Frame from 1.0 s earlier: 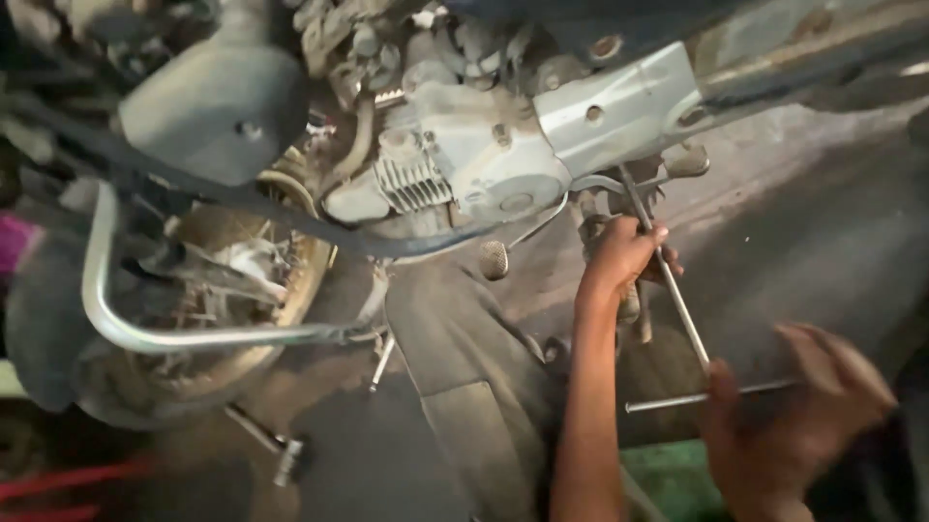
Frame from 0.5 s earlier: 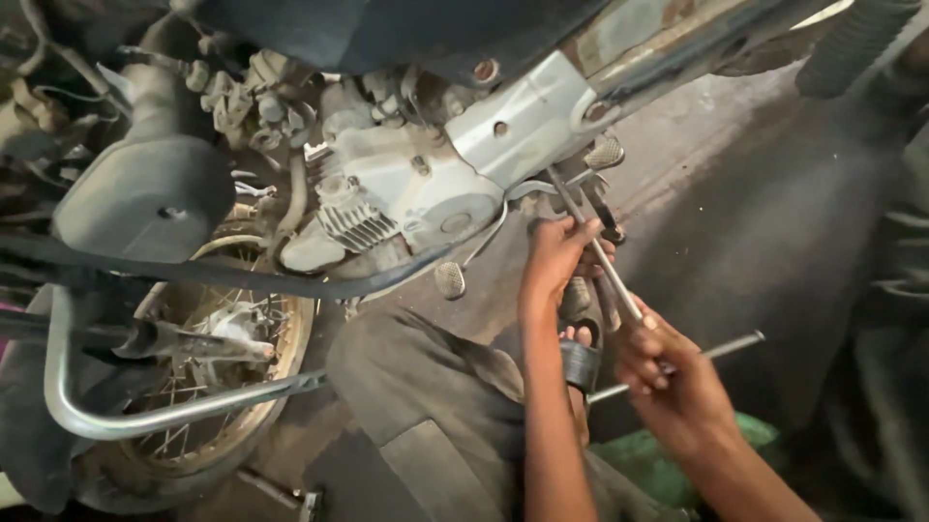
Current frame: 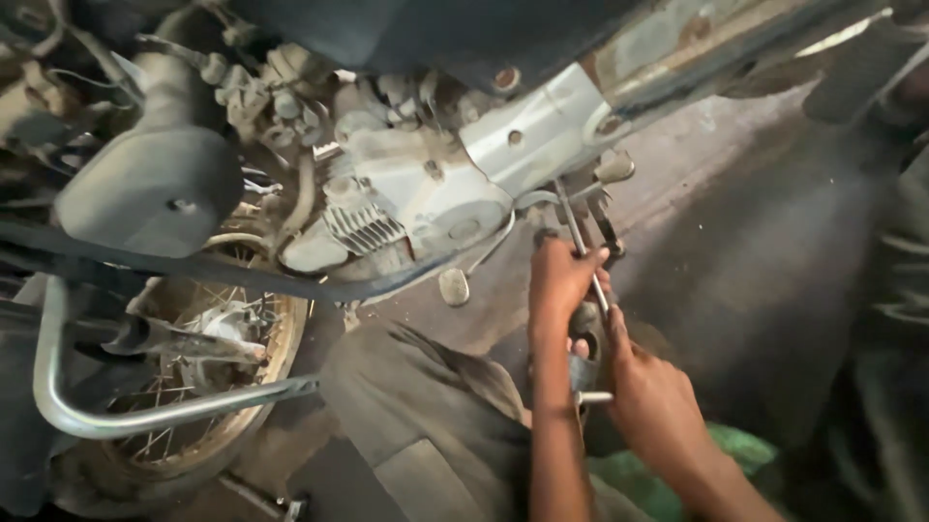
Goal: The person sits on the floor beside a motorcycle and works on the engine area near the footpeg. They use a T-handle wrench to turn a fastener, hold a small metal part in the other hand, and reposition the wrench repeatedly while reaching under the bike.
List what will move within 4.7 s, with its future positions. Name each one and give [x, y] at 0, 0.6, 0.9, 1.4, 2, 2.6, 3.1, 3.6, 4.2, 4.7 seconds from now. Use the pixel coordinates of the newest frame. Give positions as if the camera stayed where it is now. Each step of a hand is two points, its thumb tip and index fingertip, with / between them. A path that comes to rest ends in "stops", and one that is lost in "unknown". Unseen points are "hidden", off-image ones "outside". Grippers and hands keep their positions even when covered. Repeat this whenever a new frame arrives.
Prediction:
metal T-handle wrench: [599, 294] [612, 295] [602, 286] [627, 298] [627, 293] [627, 289] [616, 301] [623, 295] [603, 290] [609, 292]
left hand: [605, 250]/[601, 264] [604, 244]/[612, 253] [599, 238]/[609, 247] [604, 240]/[612, 250] [614, 248]/[614, 252] [601, 240]/[611, 244] [598, 243]/[603, 246] [608, 252]/[608, 236] [583, 245]/[590, 239] [592, 242]/[601, 235]
right hand: [619, 393]/[622, 303] [653, 332]/[638, 306] [616, 358]/[625, 313] [666, 424]/[763, 357] [675, 382]/[646, 302] [651, 372]/[660, 333] [652, 404]/[653, 355] [660, 409]/[695, 348] [618, 408]/[625, 326] [595, 460]/[658, 362]

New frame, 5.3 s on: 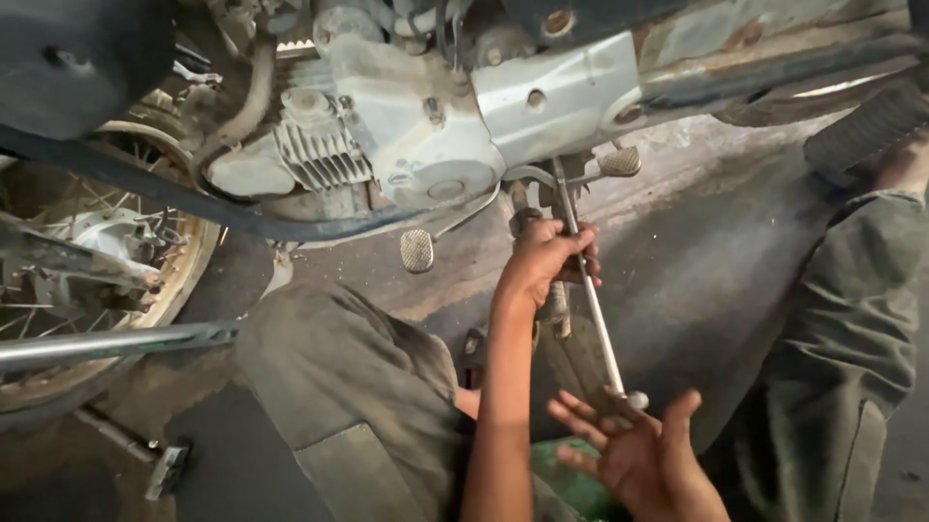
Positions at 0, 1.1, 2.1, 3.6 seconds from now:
metal T-handle wrench: [592, 297] [599, 307] [603, 313] [637, 371]
left hand: [589, 233]/[593, 234] [586, 241]/[593, 236] [592, 237]/[595, 232] [628, 286]/[615, 309]
right hand: [689, 402]/[602, 387] [637, 494]/[658, 447] [622, 439]/[626, 384] [654, 502]/[678, 452]

